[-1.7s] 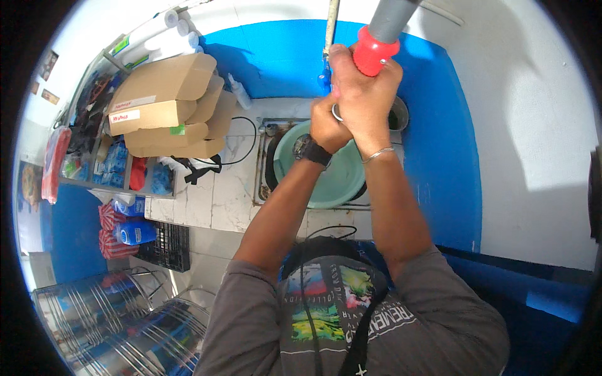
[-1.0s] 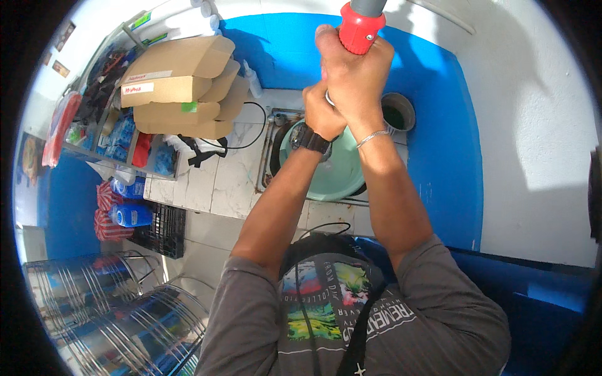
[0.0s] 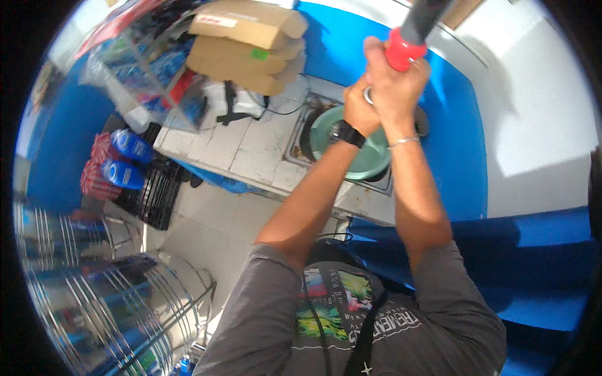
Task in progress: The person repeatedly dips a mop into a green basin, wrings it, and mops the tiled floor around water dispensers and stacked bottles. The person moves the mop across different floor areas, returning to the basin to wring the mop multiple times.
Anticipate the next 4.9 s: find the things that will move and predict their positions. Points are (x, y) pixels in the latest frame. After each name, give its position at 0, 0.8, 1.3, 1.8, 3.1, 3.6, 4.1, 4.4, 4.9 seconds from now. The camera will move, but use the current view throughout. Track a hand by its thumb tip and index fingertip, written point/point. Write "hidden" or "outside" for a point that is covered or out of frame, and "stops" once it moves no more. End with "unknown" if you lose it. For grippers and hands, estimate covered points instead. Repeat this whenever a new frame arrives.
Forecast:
gray and red twist mop: (403, 53) (224, 257) (217, 318) (205, 314) (196, 342) outside outside outside outside
left hand: (396, 93)/(381, 82) (247, 261)/(228, 249) (245, 273)/(239, 273) (240, 258)/(233, 255) (204, 301)/(206, 304) (213, 349)/(220, 350) (227, 361)/(232, 361) (217, 362)/(221, 361) (185, 347)/(193, 348)
right hand: (369, 38)/(376, 56) (198, 269)/(207, 260) (217, 338)/(219, 324) (172, 291)/(181, 280) (184, 330)/(184, 330) outside outside outside outside

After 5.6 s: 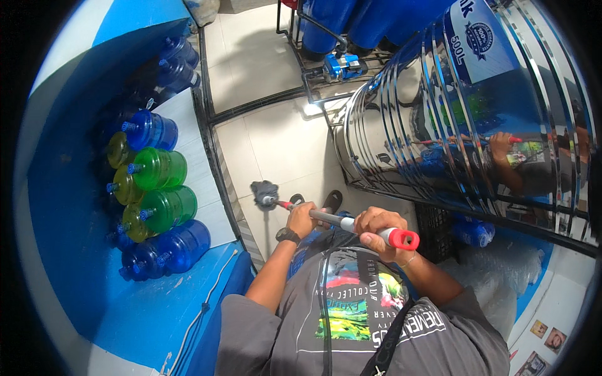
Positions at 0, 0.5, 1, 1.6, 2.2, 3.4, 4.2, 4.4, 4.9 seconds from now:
gray and red twist mop: (286, 205) (319, 198) (391, 195) (304, 200) (303, 170) (280, 112) (241, 155) (231, 191) (236, 231)
left hand: (325, 211)/(314, 214) (352, 209)/(343, 210) (402, 217)/(391, 214) (323, 202)/(317, 206) (342, 189)/(337, 186) (306, 138)/(296, 136) (291, 154)/(286, 162) (278, 184)/(274, 192) (272, 226)/(269, 235)
right hand: (359, 237)/(366, 236) (420, 239)/(421, 240) (429, 279)/(439, 266) (371, 254)/(380, 244) (397, 231)/(400, 235) (341, 160)/(349, 156) (300, 150)/(309, 155) (254, 185)/(272, 187) (257, 235)/(265, 230)

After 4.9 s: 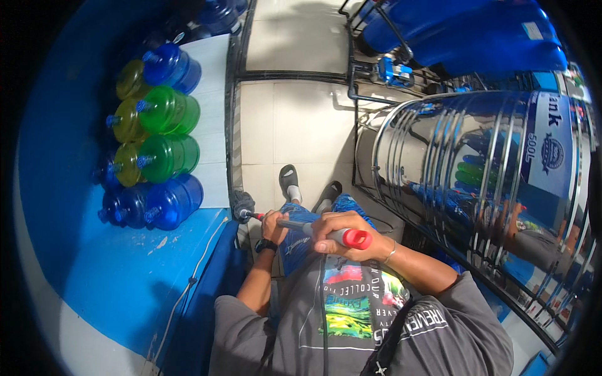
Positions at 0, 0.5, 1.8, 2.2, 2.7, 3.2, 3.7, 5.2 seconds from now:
gray and red twist mop: (261, 217) (336, 196) (347, 196) (353, 191) (350, 222) (293, 301) (312, 347) (340, 340)
left hand: (288, 214)/(281, 221) (339, 198)/(331, 204) (369, 202)/(358, 204) (375, 200)/(364, 199) (370, 207)/(359, 209) (313, 262)/(310, 264) (314, 309)/(316, 309) (338, 308)/(341, 307)
right hand: (317, 247)/(322, 243) (417, 230)/(422, 228) (381, 290)/(390, 287) (377, 285)/(385, 288) (362, 308)/(366, 300) (364, 363)/(357, 361) outside/(359, 375) (357, 370)/(354, 366)

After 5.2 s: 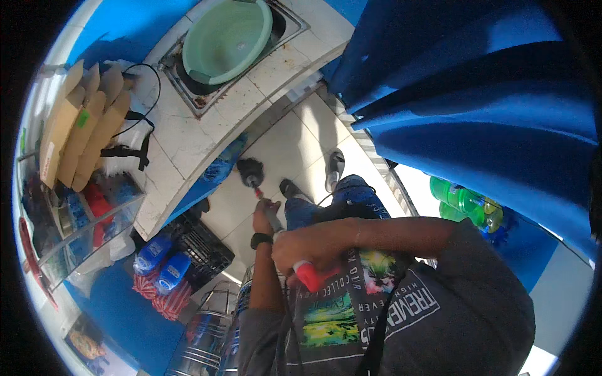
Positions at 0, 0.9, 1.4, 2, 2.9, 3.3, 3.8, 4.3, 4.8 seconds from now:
gray and red twist mop: (261, 196) (252, 213) (281, 229) (264, 264) hidden hidden hidden hidden hidden
left hand: (277, 202)/(271, 201) (311, 199)/(305, 199) (330, 213)/(322, 212) (290, 231)/(286, 233) (169, 194)/(106, 140) outside unknown
right hand: (296, 287)/(293, 275) (259, 308)/(259, 304) (308, 324)/(302, 318) (311, 304)/(305, 295) (54, 135)/(92, 123) unknown

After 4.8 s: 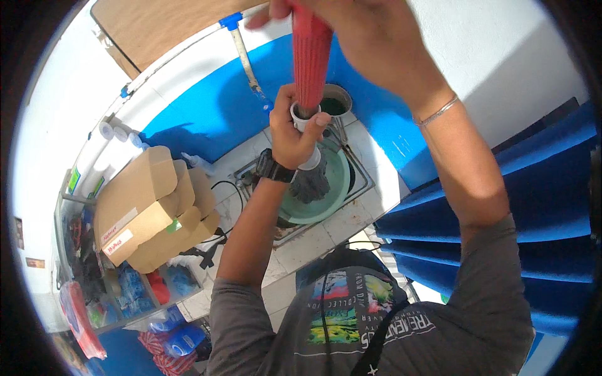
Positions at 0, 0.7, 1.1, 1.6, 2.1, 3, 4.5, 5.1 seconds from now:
gray and red twist mop: (310, 56) (315, 95) (329, 100) (328, 94) (338, 105) (346, 101) (412, 43) (339, 100)
left hand: (326, 112)/(312, 90) (345, 115)/(329, 92) (344, 123)/(337, 109) (343, 121)/(339, 107) (345, 126)/(342, 119) (365, 125)/(357, 106) (381, 129)/(378, 115) (346, 135)/(337, 124)
right hand: outside/(270, 4) (266, 63)/(295, 73) (283, 42)/(305, 73) (298, 36)/(326, 66) (302, 78)/(329, 83) (317, 52)/(343, 71) (339, 85)/(376, 89) (295, 103)/(315, 115)

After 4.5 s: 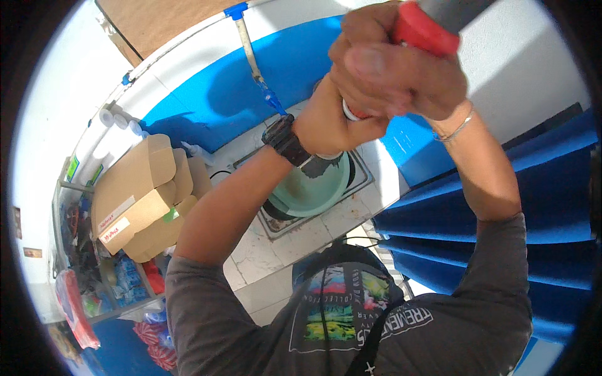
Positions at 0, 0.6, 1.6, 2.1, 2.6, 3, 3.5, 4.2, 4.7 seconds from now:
gray and red twist mop: (419, 36) (343, 92) (325, 89) (331, 94) (264, 117) (232, 133) (228, 151) (225, 156) (244, 147)
green plastic basin: (309, 177) (309, 177) (309, 177) (309, 177) (307, 172) (305, 171) (318, 159) (319, 168) (313, 172)
left hand: (384, 122)/(382, 108) (348, 128)/(339, 116) (348, 119)/(334, 100) (352, 122)/(339, 109) (307, 121)/(296, 123) (282, 134)/(272, 135) (254, 155)/(251, 160) (251, 166)/(247, 169) (278, 167)/(262, 157)
right hand: (344, 71)/(381, 78) (298, 92)/(317, 105) (304, 95)/(319, 107) (312, 112)/(328, 113) (338, 183)/(344, 177) (317, 184)/(319, 175) (312, 194)/(316, 183) (326, 186)/(328, 176) (351, 173)/(358, 159)

